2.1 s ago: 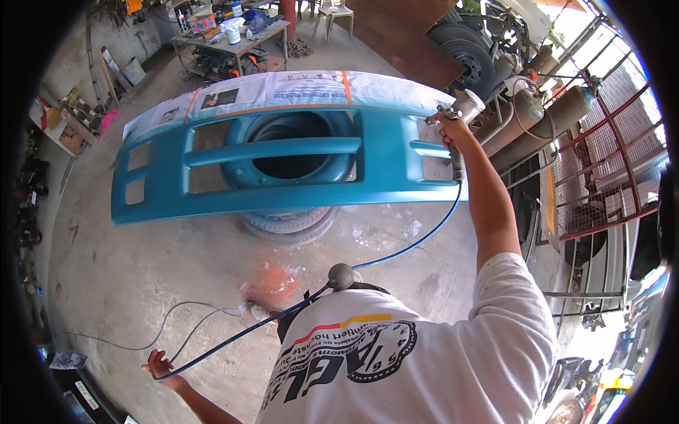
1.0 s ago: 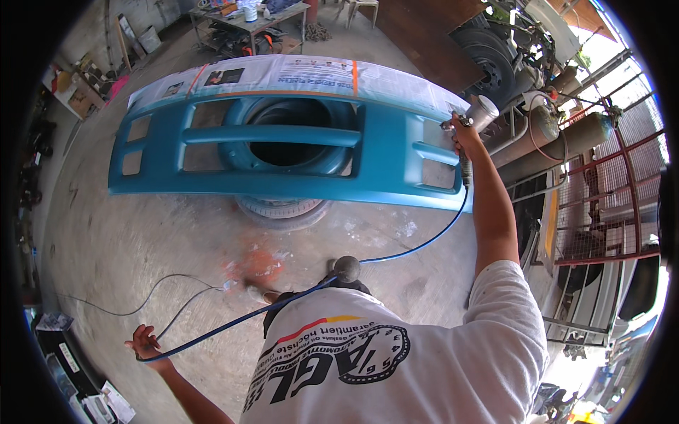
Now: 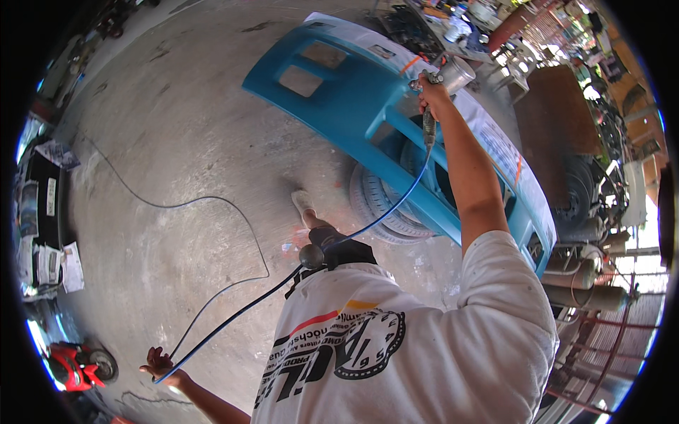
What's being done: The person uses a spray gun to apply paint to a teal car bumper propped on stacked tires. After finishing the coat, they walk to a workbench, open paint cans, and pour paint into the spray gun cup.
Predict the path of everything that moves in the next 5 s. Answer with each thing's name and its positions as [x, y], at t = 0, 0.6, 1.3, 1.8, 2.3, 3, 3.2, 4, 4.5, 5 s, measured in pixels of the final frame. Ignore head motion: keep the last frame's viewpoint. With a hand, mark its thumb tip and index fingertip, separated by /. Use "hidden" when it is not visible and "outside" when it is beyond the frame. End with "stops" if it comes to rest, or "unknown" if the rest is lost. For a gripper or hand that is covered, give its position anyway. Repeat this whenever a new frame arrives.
metal spray gun with paint cup: [435, 82] [309, 11] [392, 47] [503, 141] [550, 219] [567, 278] [572, 291] [554, 215] [500, 125] [395, 38]
blue air hose: [239, 315] [196, 261] [211, 279] [252, 300] [326, 313] [416, 325] [427, 332] [342, 328] [284, 334] [258, 319]
round paint cup lid: [464, 68] outside [419, 35] [527, 138] [567, 218] [579, 282] [584, 295] [571, 213] [524, 121] [420, 26]
left hand: [140, 368]/[148, 347] [125, 360]/[135, 340] [118, 349]/[127, 327] [125, 337]/[138, 314] [183, 322]/[206, 293] [361, 345]/[356, 310] [387, 341]/[375, 307] [201, 366]/[217, 329] [154, 398]/[156, 365] [161, 407]/[158, 375]
right hand: [418, 73]/[418, 86] [294, 8]/[297, 19] [376, 40]/[376, 53] [492, 127]/[485, 138] [545, 209]/[538, 215] [561, 272]/[558, 277] [565, 281]/[562, 287] [550, 205]/[541, 210] [490, 115]/[483, 125] [378, 30]/[377, 44]

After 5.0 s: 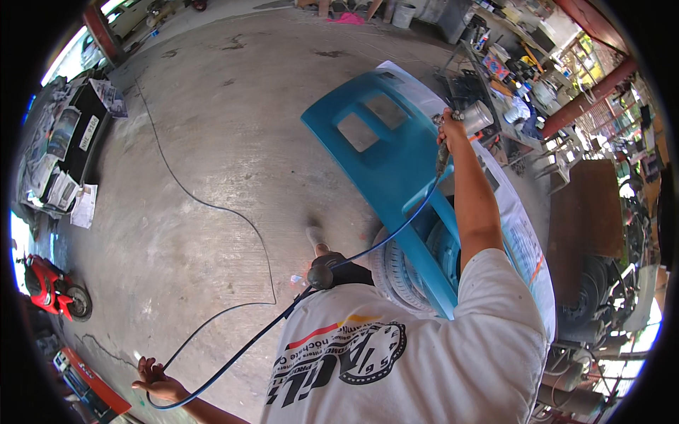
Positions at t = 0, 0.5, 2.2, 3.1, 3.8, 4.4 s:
metal spray gun with paint cup: [458, 119] [395, 60] [556, 332] [550, 392] outside [541, 396]
blue air hose: [249, 346] [225, 288] [337, 412] [416, 417] [434, 412] outside
round paint cup lid: [485, 112] [420, 53] [569, 335] [558, 399] outside [552, 393]
left hand: [131, 385]/[139, 357] [111, 359]/[124, 334] [240, 420]/[263, 391] outside/[401, 409] [437, 391]/[427, 394] outside
right hand: [444, 107]/[440, 120] [382, 53]/[379, 63] [554, 322]/[547, 326] [549, 384]/[543, 386] outside [539, 396]/[534, 396]

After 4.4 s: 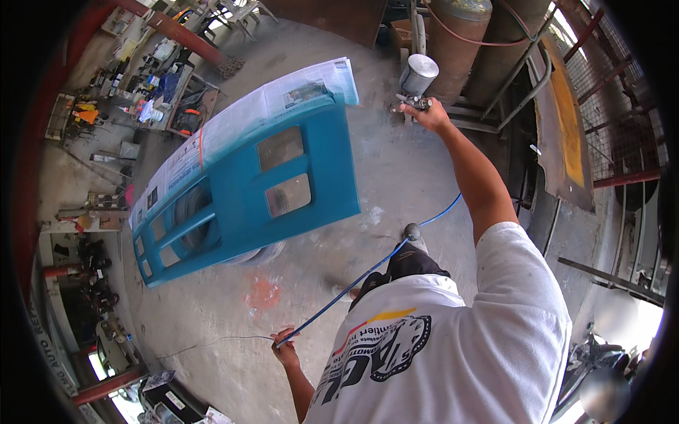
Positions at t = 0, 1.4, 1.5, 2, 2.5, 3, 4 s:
metal spray gun with paint cup: [416, 98] [315, 285] [290, 289] [208, 304] [174, 313] [153, 314] [143, 285]
blue air hose: [339, 296] [275, 395] [269, 396] [223, 399] [202, 396] [155, 364] [127, 306]
round paint cup lid: [423, 66] [329, 280] [301, 283] [210, 299] [174, 309] [153, 309] [146, 290]
left hand: [270, 334]/[291, 331] outside/[248, 416] outside/[245, 417] outside/[216, 419] [193, 419]/[195, 409] [149, 386]/[152, 379] [109, 311]/[110, 305]
right hand: [402, 108]/[413, 112] [304, 294]/[315, 285] [281, 298]/[291, 291] [208, 311]/[214, 310] [176, 319]/[178, 316] [152, 318]/[156, 315] [141, 283]/[144, 284]

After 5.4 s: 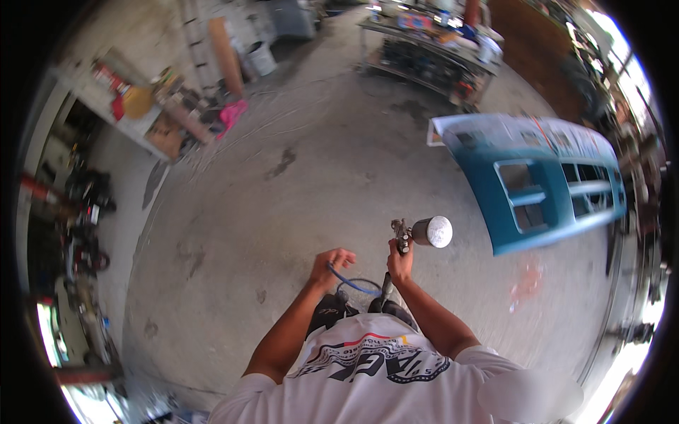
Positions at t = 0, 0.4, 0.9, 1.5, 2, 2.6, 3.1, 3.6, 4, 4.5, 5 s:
metal spray gun with paint cup: [410, 233] [274, 223] [174, 208] [121, 194] [108, 176] [111, 160] [105, 158] [102, 144] [93, 140] stops
blue air hose: [355, 286] [283, 292] [194, 266] [128, 218] [110, 200] [119, 226] hidden hidden hidden hidden hidden
round paint cup lid: [439, 231] [296, 201] [183, 187] [124, 176] [112, 164] [113, 150] [106, 149] [103, 138] [93, 137] [93, 136] [88, 134]
left hand: [344, 253]/[351, 257] [269, 276]/[274, 276] [180, 259]/[191, 266] [122, 217]/[123, 219] [107, 199]/[108, 201] [116, 225]/[115, 229] [116, 201]/[117, 205] [100, 175]/[101, 175] [94, 154]/[95, 154] [90, 137]/[89, 137] [89, 133]/[88, 133]
right hand: [394, 240]/[400, 237] [263, 234]/[267, 228] [168, 217]/[171, 216] [117, 203]/[120, 202] [105, 182]/[107, 181] [109, 166]/[110, 166] [104, 162]/[105, 160] [102, 147]/[102, 145] [93, 141]/[93, 141] [94, 137]/[94, 137] [93, 135]/[93, 136]

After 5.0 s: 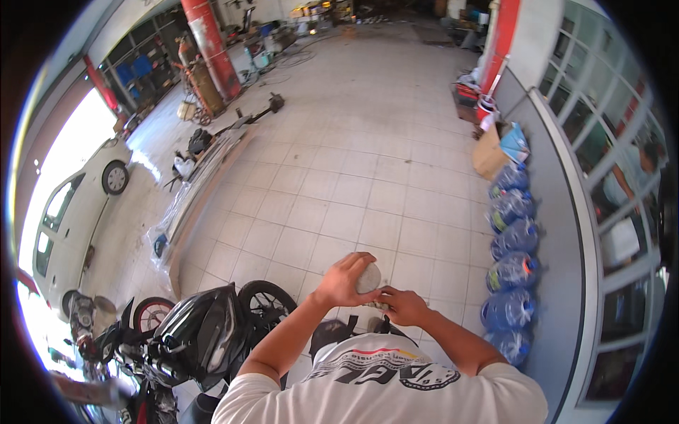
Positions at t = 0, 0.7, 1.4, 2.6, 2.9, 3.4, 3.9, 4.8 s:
metal spray gun with paint cup: [373, 297] [345, 101] [344, 47] [346, 19] [349, 20] [346, 16] [331, 11] [329, 6]
round paint cup lid: [366, 277] [342, 78] [319, 42] [325, 31] [327, 19] [326, 18] [316, 21] [316, 15]
left hand: [375, 292]/[371, 257] [347, 81]/[342, 71] [310, 42]/[321, 40] [319, 30]/[325, 29] [323, 19]/[329, 18] [321, 17]/[326, 17] [312, 20]/[316, 21] [314, 14]/[316, 16]
right hand: [380, 310]/[372, 301] [349, 108]/[344, 102] [346, 50]/[343, 46] [347, 21]/[346, 19] [349, 21]/[349, 19] [346, 17]/[346, 16] [332, 12]/[331, 11] [329, 7]/[329, 6]

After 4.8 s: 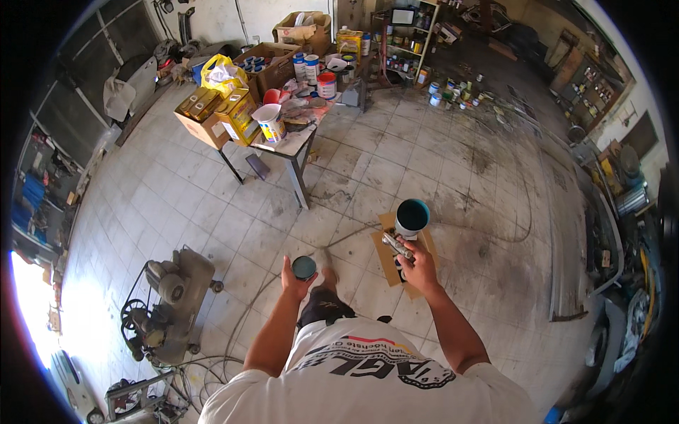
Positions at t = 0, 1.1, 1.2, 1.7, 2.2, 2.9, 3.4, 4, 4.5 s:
metal spray gun with paint cup: [402, 240] [372, 74] [368, 72] [365, 72] [365, 71] [358, 66] [359, 67] [361, 70] [333, 65]
round paint cup lid: [303, 267] [291, 116] [291, 117] [294, 114] [296, 115] [296, 115] [295, 111] stops
left hand: [285, 255]/[302, 259] [276, 114]/[284, 118] [276, 115]/[284, 119] [278, 115]/[287, 116] [281, 117]/[289, 118] [285, 115]/[289, 121] [289, 110]/[292, 117] [298, 102]/[297, 105] [334, 70]/[334, 74]
right hand: [400, 260]/[401, 243] [377, 81]/[373, 79] [373, 78]/[370, 77] [367, 77]/[367, 79] [370, 76]/[369, 78] [369, 72]/[368, 72] [369, 69]/[368, 70] [363, 79]/[364, 78] [334, 74]/[332, 69]

